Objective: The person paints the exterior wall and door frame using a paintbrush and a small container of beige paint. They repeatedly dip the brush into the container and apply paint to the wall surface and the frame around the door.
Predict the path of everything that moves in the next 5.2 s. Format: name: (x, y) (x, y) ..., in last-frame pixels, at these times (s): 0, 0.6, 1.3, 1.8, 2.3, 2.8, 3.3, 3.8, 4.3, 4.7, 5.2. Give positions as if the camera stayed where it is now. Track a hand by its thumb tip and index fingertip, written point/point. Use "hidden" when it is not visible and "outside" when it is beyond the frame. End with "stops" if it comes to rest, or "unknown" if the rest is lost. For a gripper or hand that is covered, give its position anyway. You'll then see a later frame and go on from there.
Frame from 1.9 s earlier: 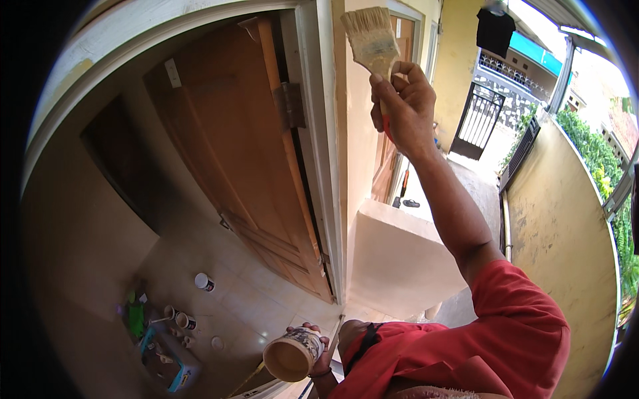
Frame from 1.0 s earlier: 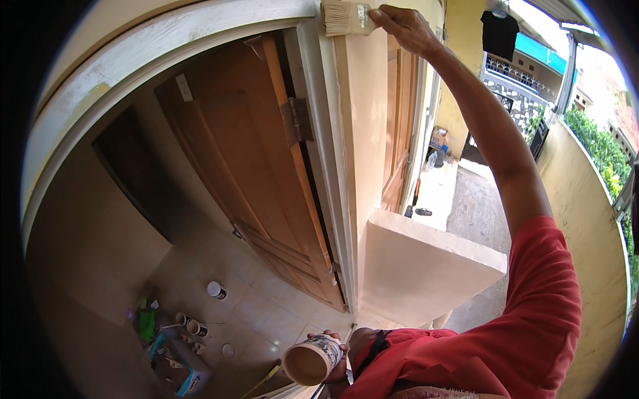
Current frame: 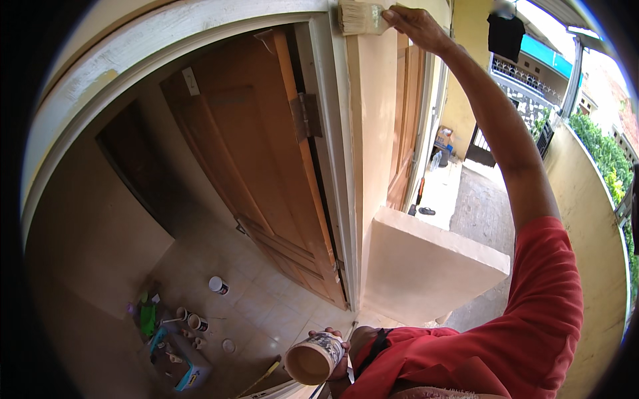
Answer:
wooden paintbrush with orange handle tip: (377, 19) (379, 15) (431, 34) (402, 10) (388, 10) (428, 12) (388, 1) (422, 2) (428, 45) (411, 57) (397, 95)
right hand: (386, 15)/(387, 21) (386, 8)/(398, 15) (434, 41)/(436, 46) (416, 21)/outside (409, 11)/outside (448, 26)/(444, 21) (410, 4)/(418, 5) (442, 13)/(448, 12) (437, 65)/(440, 56) (422, 64)/(403, 79) (397, 97)/(390, 107)

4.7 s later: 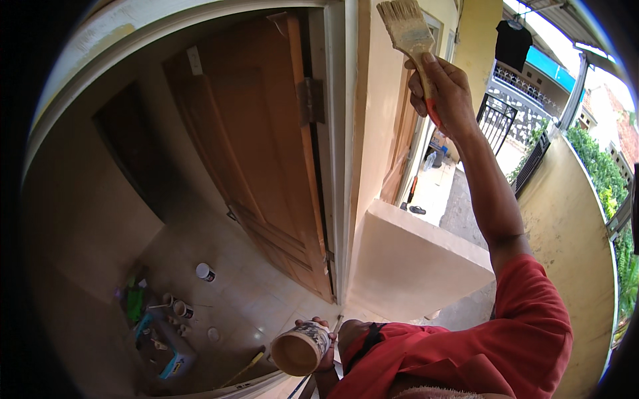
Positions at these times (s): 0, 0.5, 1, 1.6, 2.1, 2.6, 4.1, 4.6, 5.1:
wooden paintbrush with orange handle tip: (416, 47) (399, 84) (395, 66) (394, 50) (392, 61) (387, 123) (386, 258) (384, 267) (379, 243)
right hand: (427, 54)/(407, 68) (399, 85)/(391, 95) (395, 70)/(389, 81) (382, 61)/(383, 72) (382, 67)/(385, 77) (379, 134)/(383, 144) (389, 265)/(391, 275) (389, 273)/(388, 282) (376, 254)/(372, 260)

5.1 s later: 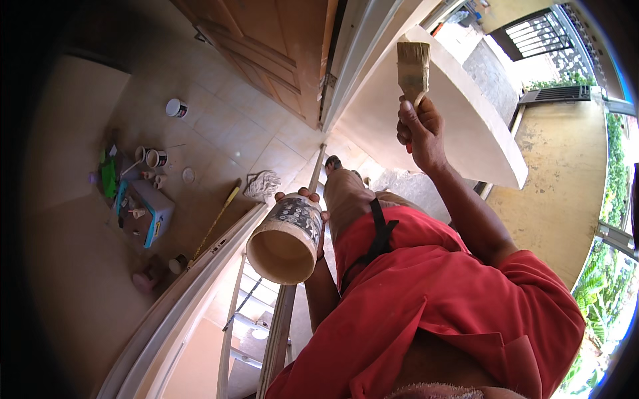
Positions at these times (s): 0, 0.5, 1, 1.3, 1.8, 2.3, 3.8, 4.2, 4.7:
wooden paintbrush with orange handle tip: (413, 86) (386, 155) (414, 156) (448, 156) (464, 174) (422, 214) (423, 185) (444, 141) (421, 87)
small container of beige paint: (287, 240) (290, 230) (303, 212) (313, 200) (335, 180) (355, 180) (350, 177) (353, 178) (337, 212)
left hand: (271, 227)/(276, 198) (270, 216)/(284, 184) (280, 195)/(301, 169) (288, 187)/(313, 161) (296, 181)/(322, 155) (299, 182)/(325, 157) (298, 181)/(319, 158) (299, 180)/(323, 157) (297, 196)/(310, 174)
right hand: (406, 101)/(395, 105) (395, 176)/(386, 159) (421, 208)/(413, 160) (491, 152)/(458, 136) (497, 187)/(494, 166) (426, 223)/(438, 213) (464, 166)/(454, 165) (490, 139)/(465, 139) (424, 96)/(429, 88)

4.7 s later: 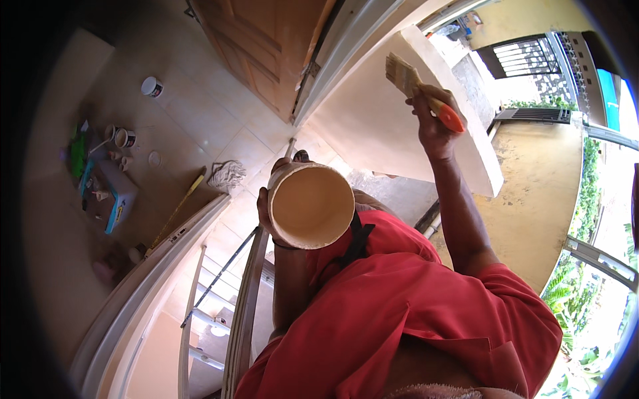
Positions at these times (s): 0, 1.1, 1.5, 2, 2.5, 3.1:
wooden paintbrush with orange handle tip: (415, 86) (396, 58) (398, 71) (413, 48) (444, 34) (417, 48)
left hand: (268, 182)/(285, 160) (257, 194)/(272, 166) (257, 194)/(275, 167) (257, 192)/(278, 163) (266, 191)/(281, 165) (268, 190)/(278, 164)
right hand: (417, 95)/(424, 87) (392, 58)/(398, 52) (398, 74)/(404, 68) (408, 52)/(415, 45) (433, 45)/(450, 44) (412, 54)/(420, 50)

